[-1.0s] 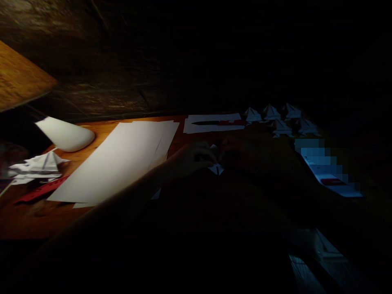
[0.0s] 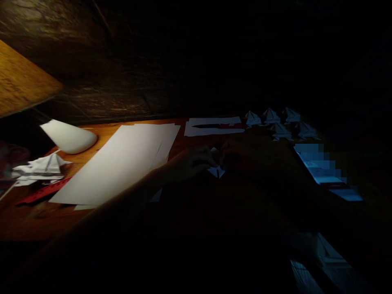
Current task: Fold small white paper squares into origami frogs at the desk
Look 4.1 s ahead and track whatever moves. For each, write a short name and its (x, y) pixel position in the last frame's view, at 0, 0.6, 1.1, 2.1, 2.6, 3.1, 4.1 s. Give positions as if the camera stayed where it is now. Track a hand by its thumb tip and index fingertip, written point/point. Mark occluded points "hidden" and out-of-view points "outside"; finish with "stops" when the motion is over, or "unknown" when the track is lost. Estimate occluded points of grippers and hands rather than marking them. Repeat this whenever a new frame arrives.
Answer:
left hand: (211, 167)/(218, 168) (211, 168)/(217, 169) (210, 168)/(218, 169) (196, 168)/(216, 175) (199, 166)/(214, 172) (197, 165)/(213, 169) (198, 169)/(217, 174)
right hand: (224, 167)/(221, 165) (224, 167)/(221, 164) (225, 167)/(222, 158) (233, 168)/(224, 173) (236, 167)/(225, 173) (238, 166)/(227, 173) (233, 168)/(221, 173)

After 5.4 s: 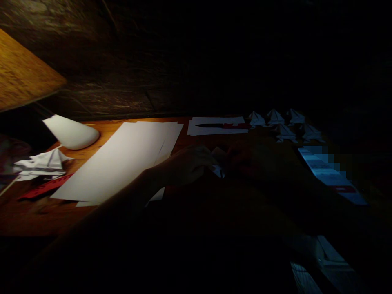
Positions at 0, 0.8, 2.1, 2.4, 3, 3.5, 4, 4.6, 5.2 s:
left hand: (200, 168)/(216, 171) (197, 167)/(216, 168) (200, 166)/(216, 168) (199, 168)/(221, 173) (211, 169)/(218, 169) (213, 172)/(214, 166) (213, 173)/(218, 165) (214, 153)/(214, 150) (216, 158)/(213, 150)
right hand: (235, 168)/(228, 173) (242, 166)/(230, 173) (239, 165)/(230, 171) (236, 167)/(229, 173) (236, 162)/(229, 164) (236, 159)/(229, 159) (230, 171)/(222, 164) (232, 147)/(224, 144) (229, 155)/(222, 150)

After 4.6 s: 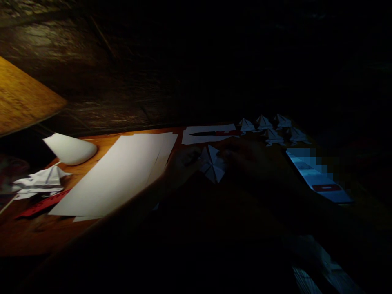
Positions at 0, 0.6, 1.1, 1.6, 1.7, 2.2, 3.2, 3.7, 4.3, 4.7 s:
partly folded white origami paper: (212, 163) (214, 167) (216, 177) (220, 180) stops
left hand: (207, 160)/(207, 158) (209, 165)/(207, 157) (211, 172)/(208, 171) (212, 181)/(218, 181) (212, 182)/(218, 182) (213, 183)/(221, 182) stops
right hand: (223, 154)/(216, 151) (221, 162)/(214, 157) (219, 166)/(222, 170) (221, 169)/(219, 166) (220, 169)/(218, 165) (221, 168)/(217, 164) (224, 167)/(219, 169) (225, 165)/(221, 169) (222, 165)/(218, 167) (226, 165)/(220, 168)

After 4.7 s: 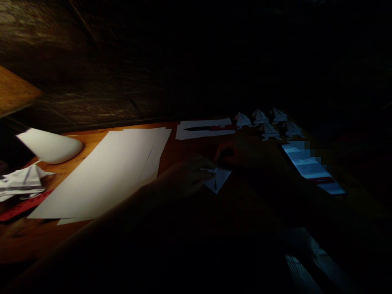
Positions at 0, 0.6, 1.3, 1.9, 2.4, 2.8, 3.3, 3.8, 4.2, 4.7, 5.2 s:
right hand: (222, 161)/(215, 164) (224, 160)/(216, 165) (218, 162)/(214, 163) (216, 161)/(213, 161) (216, 161)/(214, 159) (217, 155)/(214, 157) (215, 160)/(213, 160) (214, 161)/(213, 159) (214, 159)/(212, 159) (219, 159)/(213, 159) (220, 159)/(212, 158)

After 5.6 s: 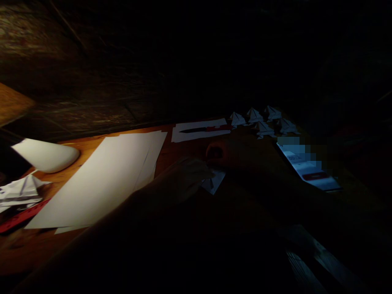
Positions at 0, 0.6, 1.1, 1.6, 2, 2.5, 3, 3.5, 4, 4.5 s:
partly folded white origami paper: (213, 178) (213, 179) (212, 178) (210, 177) (207, 173) (205, 172) (204, 167) (207, 169) (205, 168) (208, 169)
left hand: (201, 180)/(215, 178) (201, 180)/(214, 178) (201, 180)/(214, 178) (199, 178)/(212, 174) (198, 172)/(196, 163) (198, 169)/(197, 160) (197, 164)/(196, 164) (200, 168)/(199, 162) (197, 169)/(203, 157) (200, 175)/(211, 171)
right hand: (208, 162)/(207, 158) (209, 160)/(206, 158) (209, 160)/(205, 157) (216, 162)/(208, 164) (217, 167)/(211, 162) (216, 166)/(211, 159) (211, 165)/(207, 153) (209, 161)/(205, 154) (216, 163)/(209, 156) (216, 164)/(210, 156)

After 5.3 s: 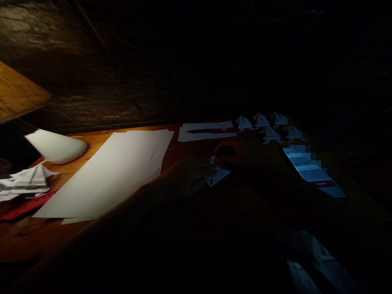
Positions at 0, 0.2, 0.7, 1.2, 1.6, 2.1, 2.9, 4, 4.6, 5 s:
left hand: (206, 178)/(219, 175) (205, 179)/(218, 175) (205, 180)/(217, 174) (204, 181)/(220, 176) (198, 180)/(217, 180) (218, 209)/(223, 185) (210, 200)/(221, 185) (210, 200)/(224, 187) unknown
right hand: (222, 158)/(216, 153) (223, 158)/(216, 154) (219, 158)/(215, 156) (220, 158)/(212, 158) (221, 162)/(215, 163) (221, 162)/(215, 164) (221, 159)/(220, 162) (220, 158)/(220, 161) (222, 161)/(224, 161) (220, 163)/(224, 163)

